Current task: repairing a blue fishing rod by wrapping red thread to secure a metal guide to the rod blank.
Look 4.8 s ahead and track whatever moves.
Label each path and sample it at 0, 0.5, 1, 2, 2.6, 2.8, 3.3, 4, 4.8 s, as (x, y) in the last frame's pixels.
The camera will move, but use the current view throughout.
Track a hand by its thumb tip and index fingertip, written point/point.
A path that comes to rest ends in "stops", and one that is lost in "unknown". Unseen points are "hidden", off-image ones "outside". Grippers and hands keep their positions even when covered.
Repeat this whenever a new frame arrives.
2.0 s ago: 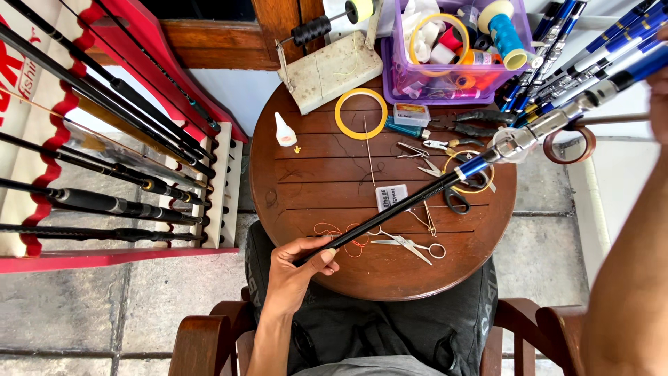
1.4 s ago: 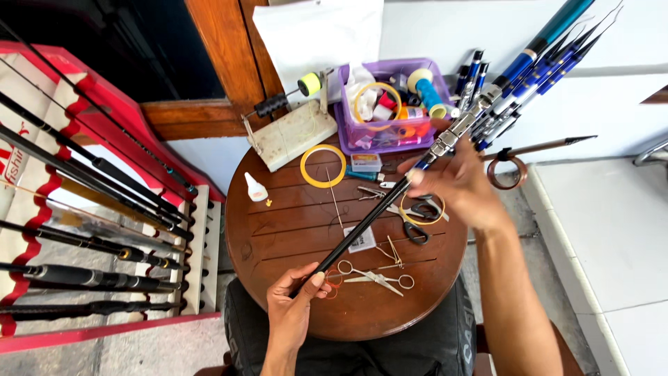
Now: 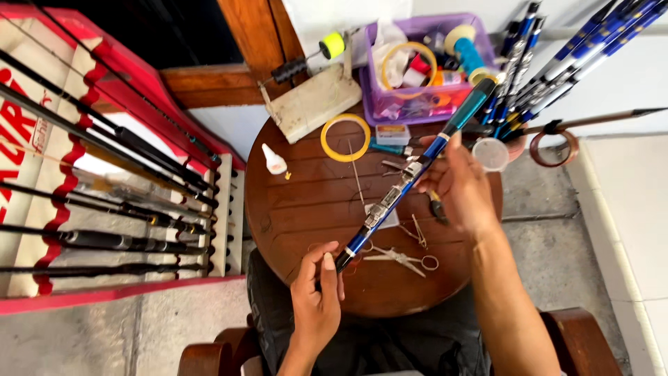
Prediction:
blue telescopic fishing rod with metal reel seat: (397, 193) (401, 195) (426, 189) (434, 218) (399, 231) (357, 238) (313, 232) (304, 231) (307, 233)
small clear plastic box with black lettering: (384, 216) (384, 216) (384, 216) (384, 216) (384, 216) (384, 216) (375, 214) (438, 149) (424, 144)
left hand: (328, 262)/(338, 246) (336, 260)/(345, 249) (329, 301)/(331, 287) (353, 300)/(383, 287) (392, 273)/(395, 278) (366, 284)/(361, 298) (317, 277)/(313, 295) (309, 279)/(307, 295) (311, 279)/(307, 297)
right hand: (454, 140)/(419, 143) (462, 131)/(433, 149) (496, 109)/(476, 125) (489, 143)/(471, 150) (438, 150)/(421, 156) (406, 164)/(391, 170) (378, 228)/(374, 198) (430, 164)/(444, 135) (375, 183)/(374, 171)

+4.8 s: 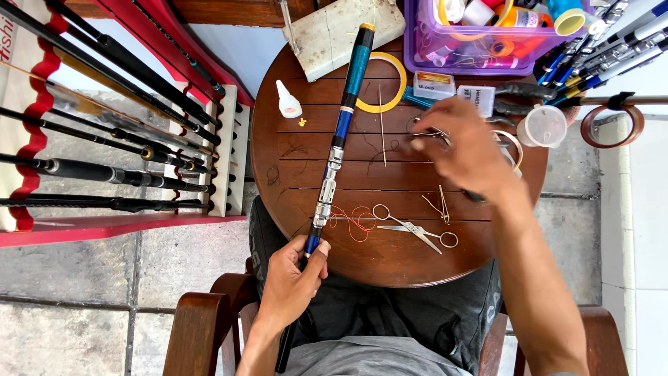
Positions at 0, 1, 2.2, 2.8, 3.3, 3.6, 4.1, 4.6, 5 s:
blue telescopic fishing rod with metal reel seat: (328, 193) (337, 187) (378, 136) (403, 152) (394, 161) (396, 171) (382, 184) (406, 198) (393, 193)
left hand: (327, 246)/(321, 264) (338, 239)/(333, 256) (400, 188)/(394, 185) (414, 217)/(405, 213) (398, 221)/(391, 219) (397, 228)/(386, 221) (375, 232)/(367, 231) (390, 251)/(386, 240) (376, 245)/(361, 223)
right hand: (415, 145)/(417, 130) (387, 162)/(389, 162) (508, 263)/(517, 248) (400, 249)/(384, 248) (496, 278)/(479, 290) (531, 245)/(507, 264) (519, 204)/(539, 166) (426, 224)/(425, 222) (387, 243)/(387, 239)

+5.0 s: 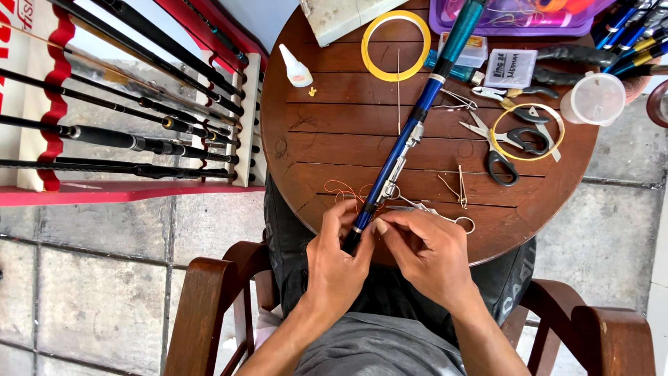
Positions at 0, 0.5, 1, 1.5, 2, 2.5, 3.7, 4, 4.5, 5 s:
blue telescopic fishing rod with metal reel seat: (392, 171) (393, 168) (408, 171) (415, 174) (416, 174) (421, 177) (414, 175) stops
left hand: (371, 226)/(358, 202) (371, 225)/(363, 201) (373, 211)/(385, 225) (381, 213)/(390, 216) (381, 212)/(390, 221) (387, 213)/(398, 223) (375, 211)/(377, 209) (365, 211)/(368, 211) (373, 220)/(371, 215) (373, 219)/(374, 214)
right hand: (380, 224)/(380, 221) (379, 222)/(381, 216) (400, 238)/(397, 204) (393, 222)/(387, 225) (414, 233)/(402, 214) (399, 222)/(393, 217) (413, 222)/(423, 207) (407, 234)/(409, 220) (402, 234)/(396, 231) (403, 234)/(397, 234)

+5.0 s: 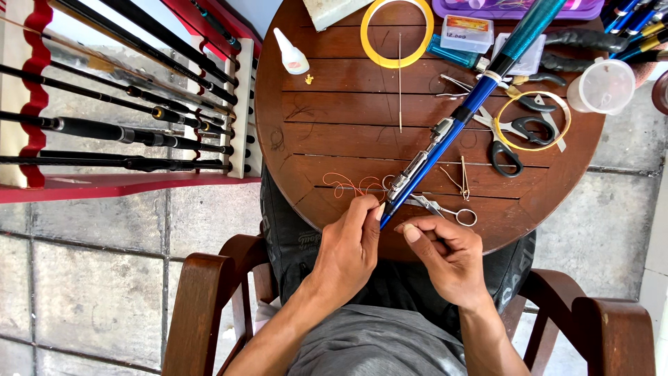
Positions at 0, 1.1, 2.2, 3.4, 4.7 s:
blue telescopic fishing rod with metal reel seat: (417, 168) (453, 163) (427, 156) (423, 152) (416, 153)
left hand: (378, 215)/(378, 210) (405, 231)/(401, 202) (382, 220)/(388, 194) (387, 215)/(388, 212) (390, 216)/(370, 207)
right hand: (408, 230)/(401, 230) (422, 212)/(419, 194) (458, 234)/(465, 255) (458, 235)/(464, 255) (466, 237)/(469, 257)

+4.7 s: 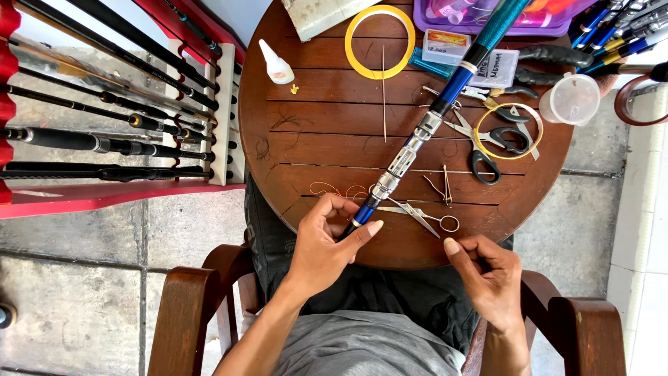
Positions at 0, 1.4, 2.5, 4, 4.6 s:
blue telescopic fishing rod with metal reel seat: (401, 164) (397, 167) (405, 163) (416, 178) (409, 166)
left hand: (377, 226)/(357, 217) (378, 225)/(361, 214) (377, 223)/(362, 212) (396, 240)/(373, 230) (378, 227)/(384, 232)

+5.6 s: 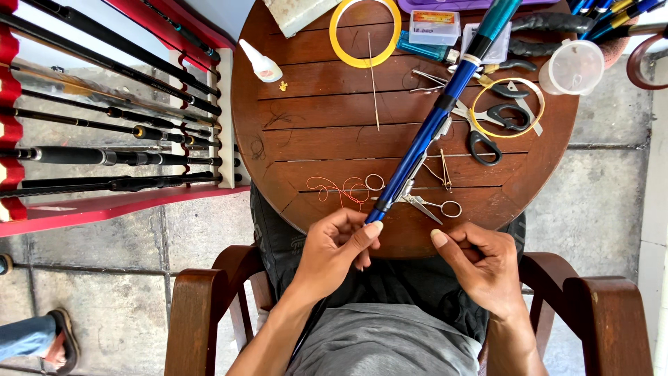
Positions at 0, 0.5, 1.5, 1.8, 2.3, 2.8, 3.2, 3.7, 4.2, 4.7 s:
blue telescopic fishing rod with metal reel seat: (410, 163) (404, 164) (405, 162) (403, 165) (405, 162) (408, 166) (409, 168) (389, 159) (404, 164) (396, 160)
left hand: (377, 227)/(376, 229) (375, 228)/(367, 227) (379, 227)/(369, 225) (367, 221)/(386, 230) (369, 221)/(382, 229) (371, 224)/(382, 230) (381, 233)/(378, 233) (374, 224)/(357, 220) (381, 229)/(372, 225) (375, 226)/(375, 221)

